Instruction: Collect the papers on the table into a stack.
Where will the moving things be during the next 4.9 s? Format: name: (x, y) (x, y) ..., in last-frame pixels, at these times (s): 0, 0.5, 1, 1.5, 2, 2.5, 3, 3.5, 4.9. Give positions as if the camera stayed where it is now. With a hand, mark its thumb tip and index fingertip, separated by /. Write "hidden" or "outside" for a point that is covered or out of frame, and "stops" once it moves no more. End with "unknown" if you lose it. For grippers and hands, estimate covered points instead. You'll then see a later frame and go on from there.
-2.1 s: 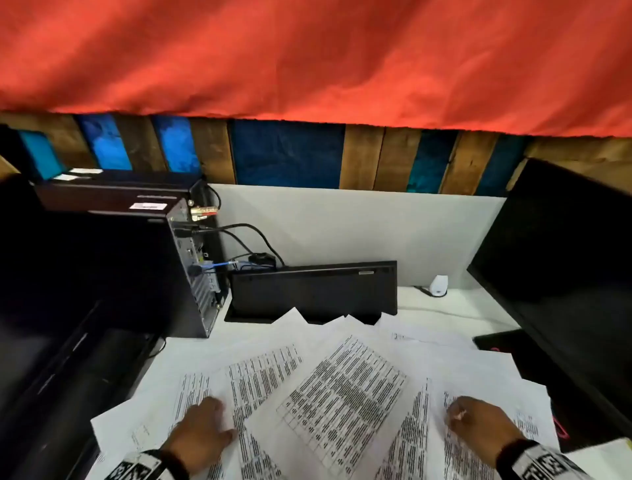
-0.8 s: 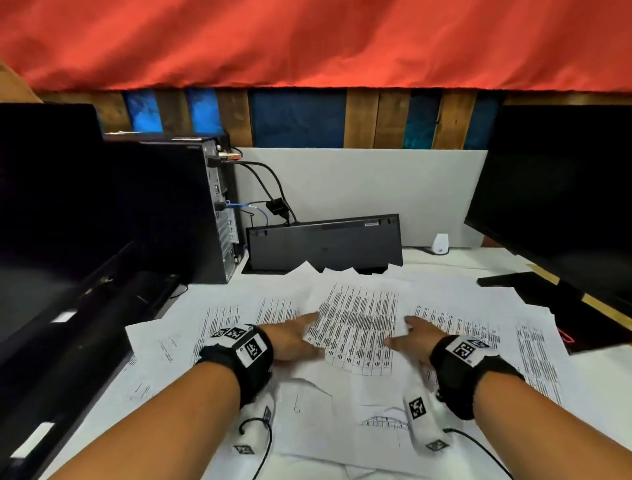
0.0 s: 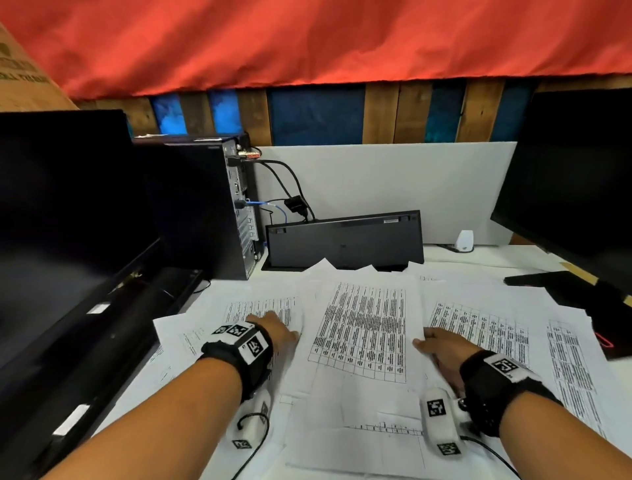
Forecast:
printed paper stack: (360, 332) (349, 337) (348, 338) (332, 342) (326, 345) (327, 334) (326, 340) (361, 347) (404, 330)
printed table sheet: (275, 312) (261, 326) (267, 350) hidden hidden hidden hidden hidden hidden
printed table sheet: (481, 335) (481, 335) (481, 335) (481, 335) (481, 335) (481, 335) (462, 357) (445, 320) hidden
printed table sheet: (197, 339) (197, 339) (197, 339) (197, 339) (197, 339) (197, 339) (197, 339) (197, 339) (295, 345)
left hand: (296, 328)/(266, 328) (290, 328)/(262, 332) (264, 333)/(244, 343) (290, 343)/(246, 339) (298, 343)/(250, 327) (298, 356)/(290, 327) (299, 358)/(291, 339) (336, 358)/(309, 336) (241, 359)/(217, 354)
right hand: (416, 344)/(410, 348) (382, 373)/(409, 336) (383, 361)/(409, 347) (369, 365)/(395, 349) (358, 376)/(386, 345) (371, 366)/(393, 342) (493, 370)/(539, 362) (414, 323)/(434, 329) (458, 361)/(466, 344)

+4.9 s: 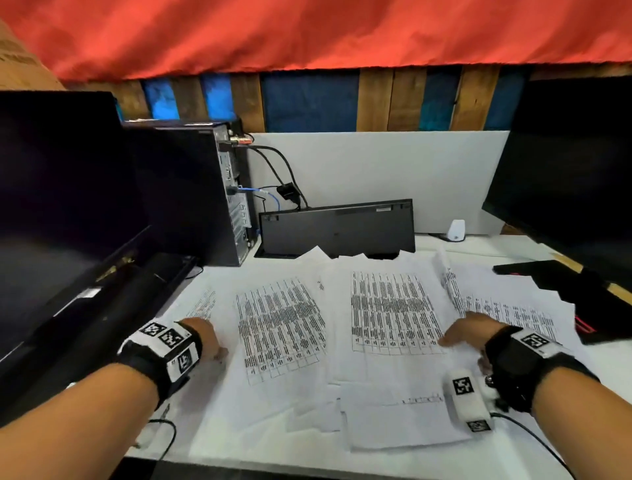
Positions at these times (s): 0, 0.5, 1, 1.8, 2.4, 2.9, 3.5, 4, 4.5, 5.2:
printed paper stack: (393, 317) (351, 332) (336, 331) (323, 322) (329, 320) (329, 322) hidden hidden hidden hidden
printed table sheet: hidden (414, 314) (416, 322) (416, 322) (416, 322) (416, 322) (416, 322) (430, 323) (436, 320) hidden
printed table sheet: (281, 327) (258, 336) (253, 307) stops
printed paper sheets: (509, 317) (509, 317) (509, 317) (499, 342) (479, 335) (477, 227) (339, 345) (354, 349) (359, 339) (356, 344)
printed paper sheets: hidden hidden hidden hidden hidden hidden (476, 306) (476, 306) (476, 306) (461, 304)
left hand: (231, 341)/(207, 337) (268, 326)/(228, 310) (296, 333)/(266, 313) (286, 349)/(273, 333) (287, 345)/(270, 331) (283, 346)/(270, 330) (296, 315)/(277, 322) (328, 352)/(303, 342) (320, 339)/(304, 314) (316, 349)/(303, 319)
right hand: (442, 345)/(452, 329) (430, 341)/(434, 332) (377, 329)/(389, 328) (492, 343)/(552, 331) (540, 324)/(545, 316) (549, 197)/(545, 185) (395, 319)/(394, 312) (457, 318)/(480, 324) (443, 325)/(455, 328) (433, 330)/(422, 329)

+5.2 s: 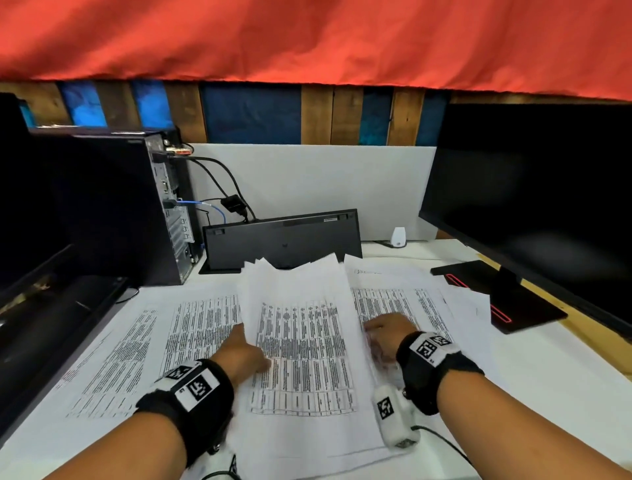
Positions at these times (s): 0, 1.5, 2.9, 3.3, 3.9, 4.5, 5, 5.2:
printed paper sheets: (301, 358) (311, 357) (294, 347) (294, 347) hidden hidden hidden hidden
printed paper sheets: (395, 309) (399, 317) (408, 320) (425, 252) (307, 317) (288, 370) (294, 367) (298, 370)
left hand: (266, 366)/(253, 335) (273, 365)/(262, 340) (246, 377)/(231, 355) (244, 375)/(227, 353) (248, 315)/(253, 349) (265, 365)/(227, 345) (255, 350)/(215, 341) (258, 380)/(234, 354)
right hand: (379, 334)/(370, 334) (427, 309)/(422, 301) (429, 332)/(444, 316) (474, 233)/(464, 234) (362, 302)/(366, 292) (337, 338)/(348, 342) (377, 329)/(405, 323) (377, 335)/(398, 317)

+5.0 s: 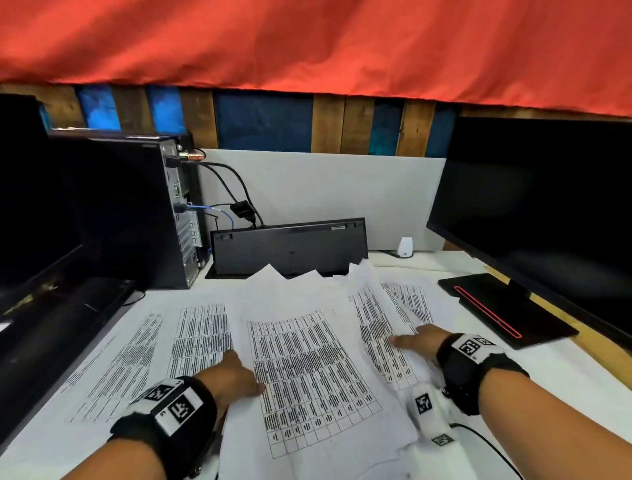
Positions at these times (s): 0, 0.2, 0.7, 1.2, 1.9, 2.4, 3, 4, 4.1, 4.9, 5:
printed table sheet: (200, 339) (200, 339) (200, 339) (200, 339) (200, 339) (200, 339) (200, 339) (235, 349) (235, 348) (241, 341) (239, 335)
printed paper sheets: (308, 379) (310, 380) (342, 363) (363, 355) (361, 350) (362, 353) hidden hidden hidden hidden hidden
printed table sheet: hidden hidden (257, 322) (272, 333) (272, 332) (262, 219) (365, 347) stops
left hand: (262, 358)/(222, 347) (264, 389)/(240, 361) (292, 363)/(275, 344) (263, 341)/(233, 334) (265, 347)/(238, 342) (234, 254)/(232, 233) (352, 388)/(339, 340) (193, 352)/(130, 351) (191, 356)/(124, 354) (190, 354)/(166, 336) (178, 334)/(179, 320)
right hand: (385, 341)/(413, 335) (385, 347)/(406, 328) (411, 345)/(415, 350) (397, 370)/(413, 354) (402, 345)/(423, 342) (400, 367)/(421, 352) (383, 351)/(399, 349) (385, 383)/(403, 359) (386, 382)/(400, 355) (393, 378)/(397, 363) (394, 375)/(399, 362)

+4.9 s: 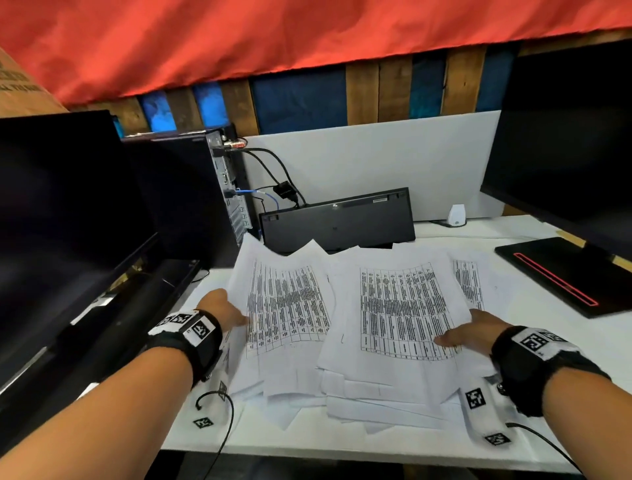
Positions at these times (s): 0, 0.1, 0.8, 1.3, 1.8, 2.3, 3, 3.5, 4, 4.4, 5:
printed table sheet: (286, 307) (283, 300) (364, 272) (404, 310) (400, 311) (401, 312) (401, 311) (400, 311) (398, 310) (399, 310) hidden
printed table sheet: (405, 314) (405, 313) (446, 340) hidden hidden hidden hidden hidden hidden hidden hidden
printed paper sheets: hidden hidden hidden (307, 291) (309, 314) (274, 318) (286, 321) (284, 322) (280, 311) (245, 210) (377, 335)
left hand: (247, 320)/(226, 305) (235, 302)/(234, 290) (314, 285)/(309, 271) (372, 308)/(340, 305) (308, 312)/(279, 311) (263, 322)/(208, 313) (263, 313)/(220, 309) (256, 320)/(206, 308) (242, 311)/(233, 293) (203, 198)/(191, 177) (337, 317)/(331, 300)
right hand: (439, 345)/(444, 331) (439, 342)/(446, 330) (459, 321)/(462, 324) (434, 338)/(440, 329) (434, 348)/(437, 330) (436, 351)/(443, 332) (438, 347)/(452, 330) (432, 349)/(445, 330) (437, 347)/(441, 329) (433, 350)/(439, 331) (446, 290)/(459, 316)

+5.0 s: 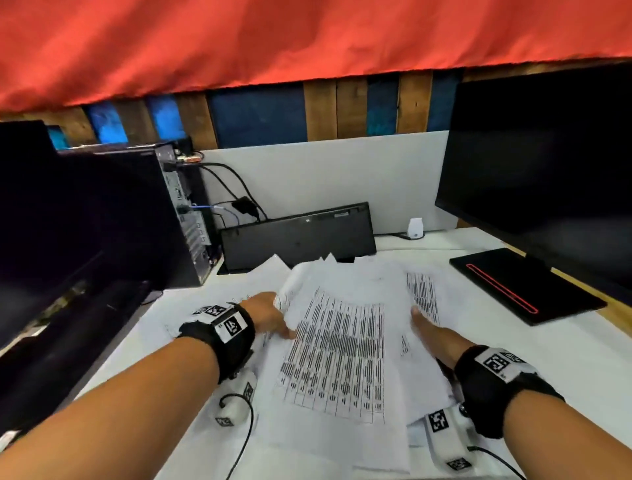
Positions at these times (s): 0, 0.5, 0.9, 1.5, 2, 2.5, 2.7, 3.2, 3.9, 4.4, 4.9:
printed paper sheets: (336, 354) (357, 358) (362, 354) (358, 347) (350, 322) (347, 323) (348, 324) (349, 323) (349, 324) hidden hidden
printed paper sheets: hidden hidden (196, 329) (196, 329) (196, 329) (206, 341) (215, 338) (238, 303) (192, 188) (349, 350) (372, 346)
left hand: (294, 338)/(290, 319) (255, 324)/(244, 278) (280, 278)/(274, 290) (312, 285)/(290, 297) (305, 308)/(287, 308) (195, 328)/(168, 327) (202, 315)/(187, 317) (239, 312)/(222, 310) (134, 162)/(130, 157) (291, 322)/(283, 313) (235, 330)/(220, 328)
right hand: (401, 305)/(416, 330) (398, 352)/(412, 330) (408, 327)/(422, 302) (403, 316)/(415, 312) (389, 357)/(408, 345) (400, 346)/(415, 344) (402, 348)/(420, 341) (403, 351)/(414, 341) (399, 345)/(417, 339) (401, 319)/(415, 328) (406, 336)/(431, 327)

